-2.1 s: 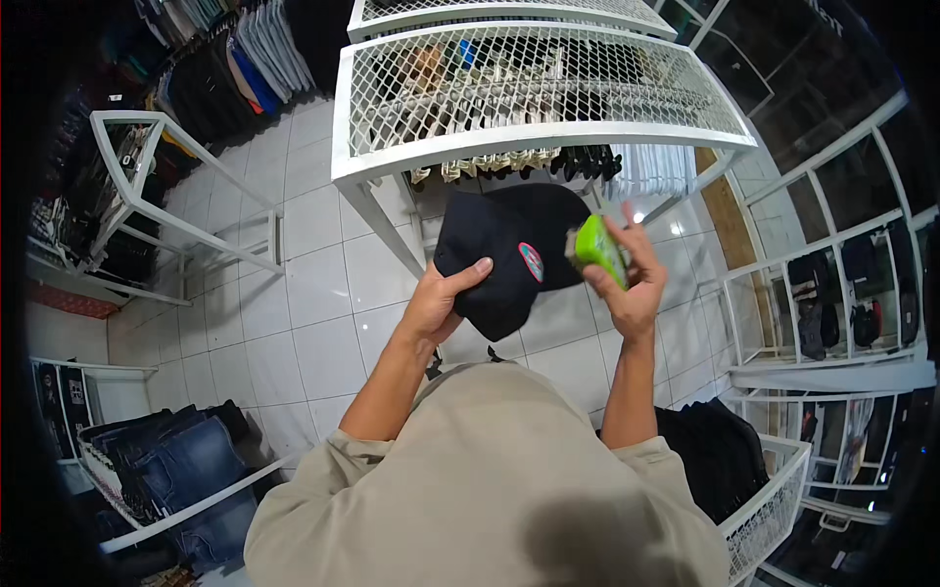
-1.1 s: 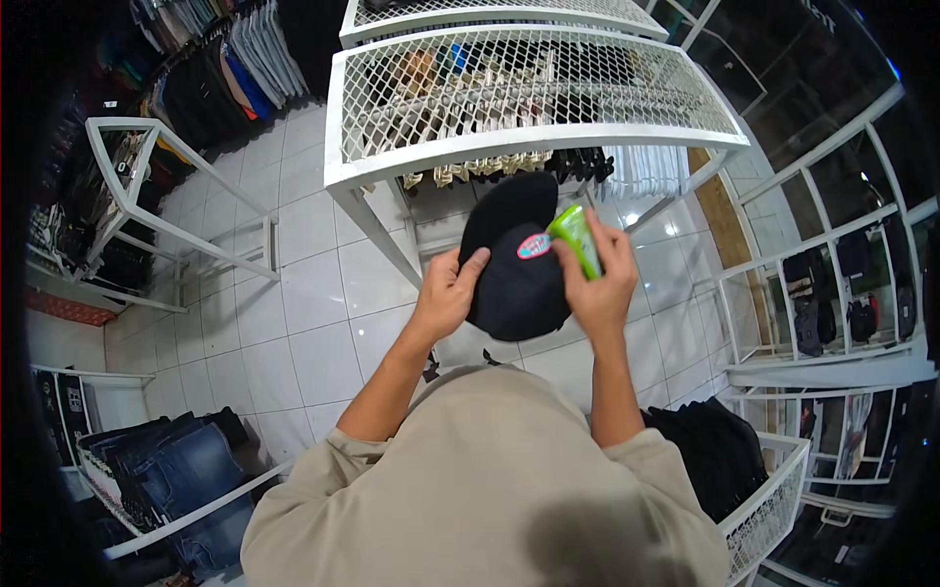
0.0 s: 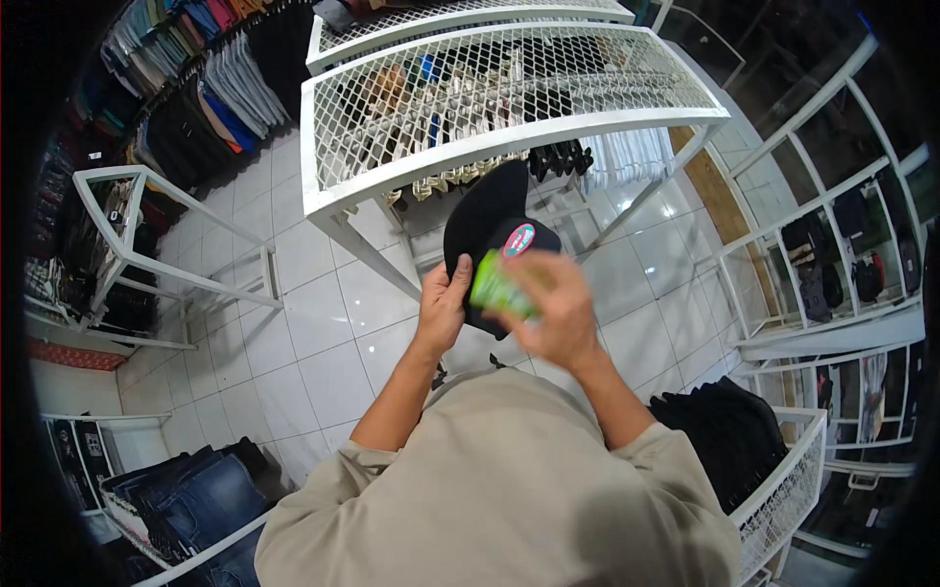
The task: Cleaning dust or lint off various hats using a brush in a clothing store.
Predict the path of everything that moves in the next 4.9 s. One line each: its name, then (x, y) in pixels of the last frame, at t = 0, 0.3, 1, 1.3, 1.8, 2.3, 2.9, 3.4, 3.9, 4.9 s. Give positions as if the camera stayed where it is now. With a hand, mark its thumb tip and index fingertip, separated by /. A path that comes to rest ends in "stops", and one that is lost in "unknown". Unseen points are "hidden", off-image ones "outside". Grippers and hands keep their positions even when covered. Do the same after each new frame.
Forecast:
black cap with oval logo: (493, 232) (491, 230) (508, 290) (483, 295) (507, 295) (502, 318) (498, 297) (515, 305) (511, 291) (529, 281)
green cleaning brush: (504, 289) (495, 293) (567, 247) (536, 283) (561, 222) (490, 258) (533, 239) (548, 245) (599, 240) (605, 260)
left hand: (461, 262)/(484, 260) (456, 255)/(481, 260) (443, 240)/(472, 239) (430, 249)/(462, 241) (485, 275)/(497, 273) (417, 239)/(499, 255) (470, 257)/(486, 260) (495, 267)/(507, 270) (463, 258)/(478, 259) (504, 275)/(506, 261)
right hand: (495, 309)/(502, 260) (491, 317)/(494, 265) (553, 265)/(555, 223) (526, 303)/(524, 252) (539, 247)/(555, 204) (485, 287)/(474, 231) (518, 265)/(529, 218) (529, 268)/(551, 223) (582, 247)/(606, 219) (586, 260)/(605, 237)

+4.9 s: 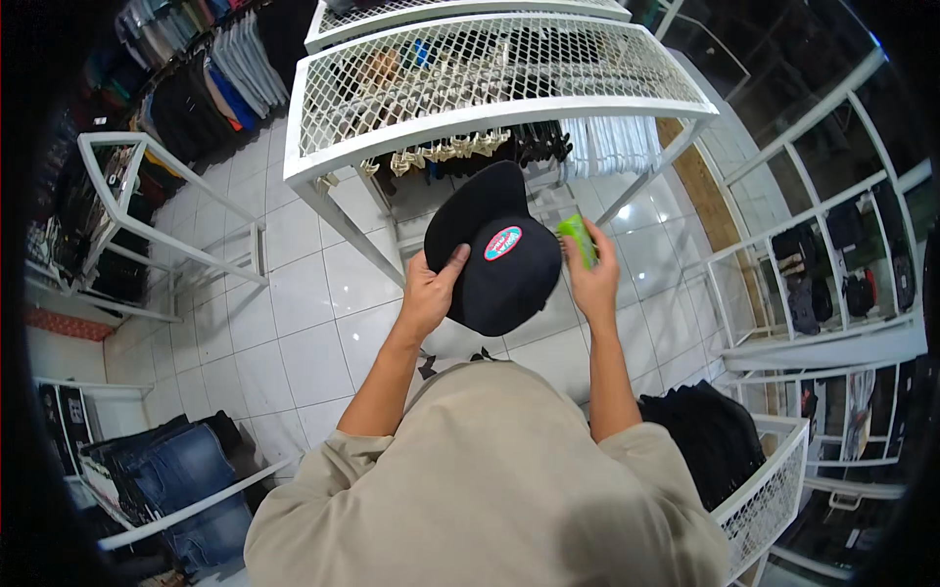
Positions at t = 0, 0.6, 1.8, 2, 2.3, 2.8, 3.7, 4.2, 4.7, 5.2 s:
black cap with oval logo: (492, 252) (463, 252) (523, 259) (526, 258) (558, 257) (644, 304) (633, 378) (624, 367) (705, 341) (784, 312)
green cleaning brush: (577, 241) (504, 258) (604, 210) (581, 213) (614, 222) (621, 273) (697, 431) (670, 384) (740, 393) (813, 330)
left hand: (465, 244)/(471, 231) (454, 243)/(460, 241) (496, 267)/(497, 244) (515, 271)/(515, 247) (534, 268)/(540, 247) (596, 294)/(607, 283) (636, 359)/(639, 368) (642, 352)/(643, 360) (709, 329)/(705, 336) (793, 301)/(790, 306)
right hand: (557, 240)/(579, 218) (498, 272)/(511, 227) (576, 224)/(592, 185) (562, 227)/(600, 185) (591, 233)/(624, 199) (608, 285)/(651, 256) (685, 418)/(731, 435) (651, 382)/(704, 382) (731, 387)/(759, 398) (803, 326)/(827, 329)

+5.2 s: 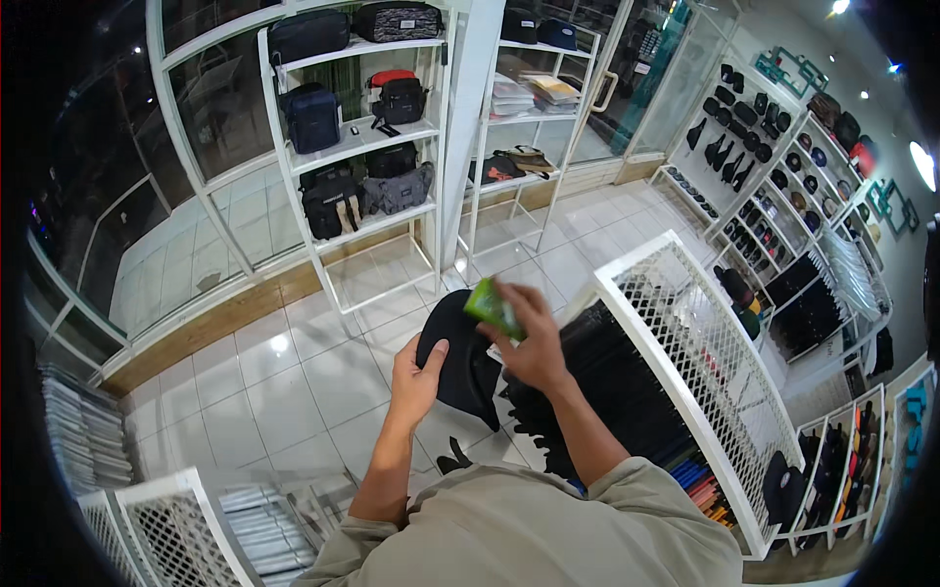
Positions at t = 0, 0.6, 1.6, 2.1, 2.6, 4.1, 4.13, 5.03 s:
black cap with oval logo: (461, 357) (386, 267) (356, 332) (361, 444) outside outside outside outside
green cleaning brush: (495, 310) (445, 205) (421, 235) (362, 381) outside hidden hidden hidden
left hand: (444, 340)/(449, 334) (369, 257)/(378, 256) (325, 347)/(327, 338) (352, 487)/(333, 475) outside outside outside outside
right hand: (487, 326)/(497, 280) (437, 216)/(452, 180) (414, 248)/(423, 210) (367, 394)/(335, 375) outside unknown

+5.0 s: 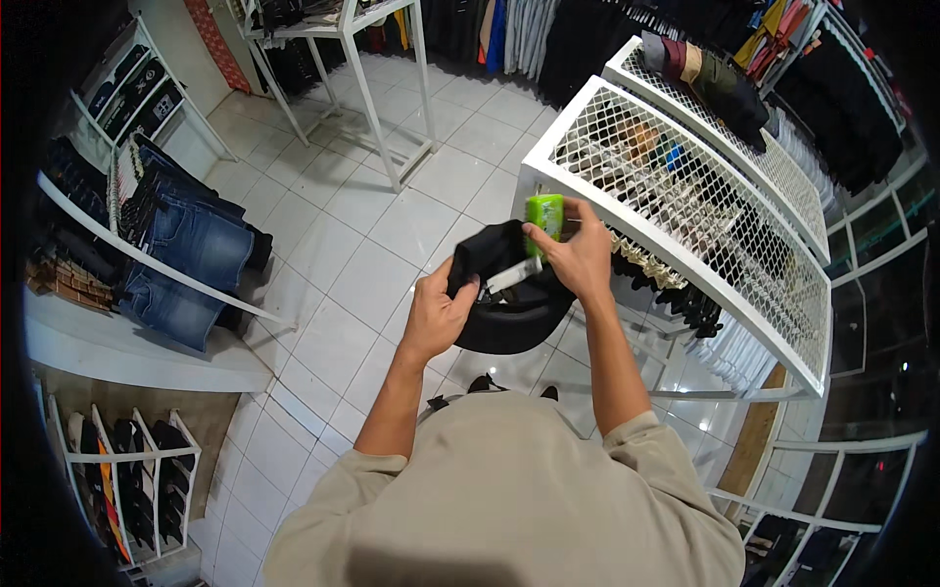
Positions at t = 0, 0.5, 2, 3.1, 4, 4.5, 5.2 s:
black cap with oval logo: (510, 289) (512, 232) (502, 292) (515, 297) (509, 340) (524, 338) (529, 312)
green cleaning brush: (543, 225) (559, 262) (509, 261) (531, 264) (535, 288) (530, 285) (559, 265)
left hand: (474, 280)/(477, 258) (469, 275)/(460, 244) (479, 253)/(504, 266) (498, 269)/(502, 292) (511, 307)/(520, 257) (500, 316)/(522, 280) (496, 311)/(524, 279)
right hand: (529, 229)/(561, 204) (555, 270)/(562, 239) (504, 279)/(534, 231) (524, 265)/(555, 236) (529, 292)/(542, 260) (524, 285)/(553, 251) (537, 268)/(569, 245)

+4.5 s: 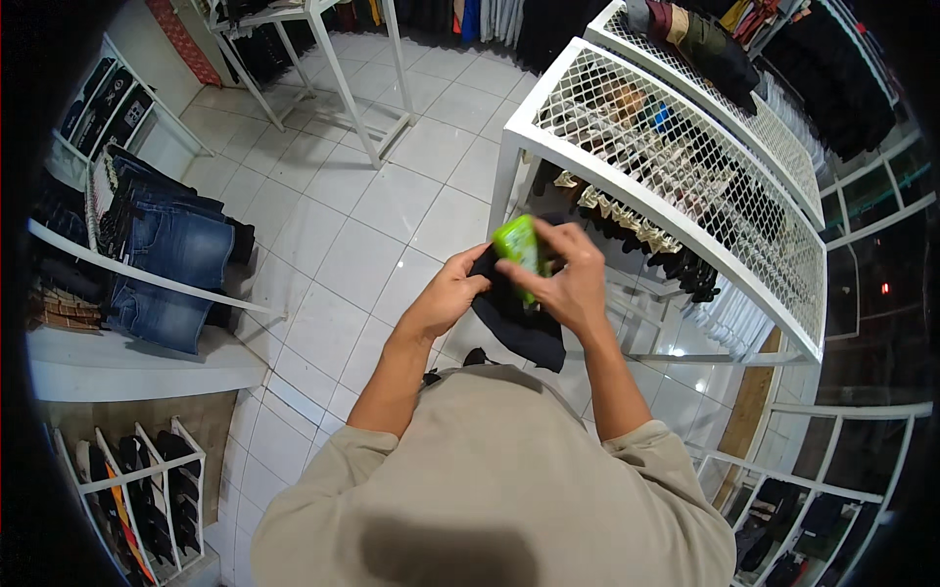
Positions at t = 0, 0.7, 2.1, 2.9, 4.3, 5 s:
black cap with oval logo: (517, 311) (521, 283) (521, 293) (538, 273) (521, 223) (606, 170)
green cleaning brush: (520, 255) (549, 232) (549, 240) (587, 255) (577, 185) (665, 166)
left hand: (490, 289)/(511, 250) (486, 284)/(512, 248) (514, 264)/(522, 229) (503, 261)/(510, 265) (472, 218)/(495, 215) (544, 131)/(564, 138)
right hand: (513, 256)/(542, 217) (526, 237)/(558, 210) (547, 249)/(561, 213) (583, 246)/(573, 232) (554, 201)/(586, 164) (663, 160)/(684, 156)

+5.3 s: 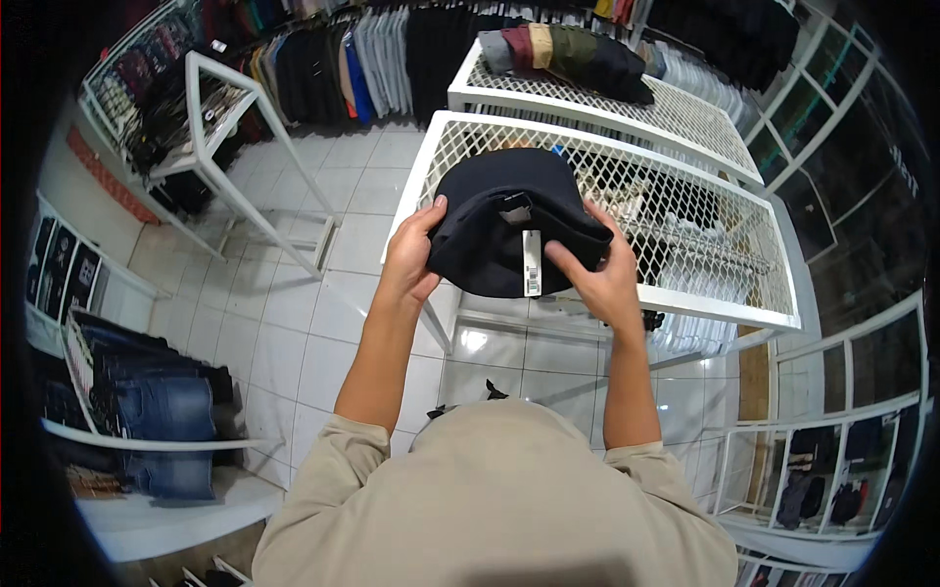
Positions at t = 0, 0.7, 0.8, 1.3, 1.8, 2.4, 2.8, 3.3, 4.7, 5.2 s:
black cap with oval logo: (513, 223) (662, 251) (643, 262) (593, 424) (565, 563) outside outside outside outside outside
left hand: (439, 195)/(463, 196) (598, 294)/(609, 224) (605, 291)/(635, 272) (541, 372)/(561, 402) (545, 541)/(547, 530) outside outside outside outside outside
right hand: (570, 235)/(587, 205) (651, 314)/(682, 290) (610, 347)/(646, 303) (561, 518)/(582, 498) outside outside outside outside outside outside

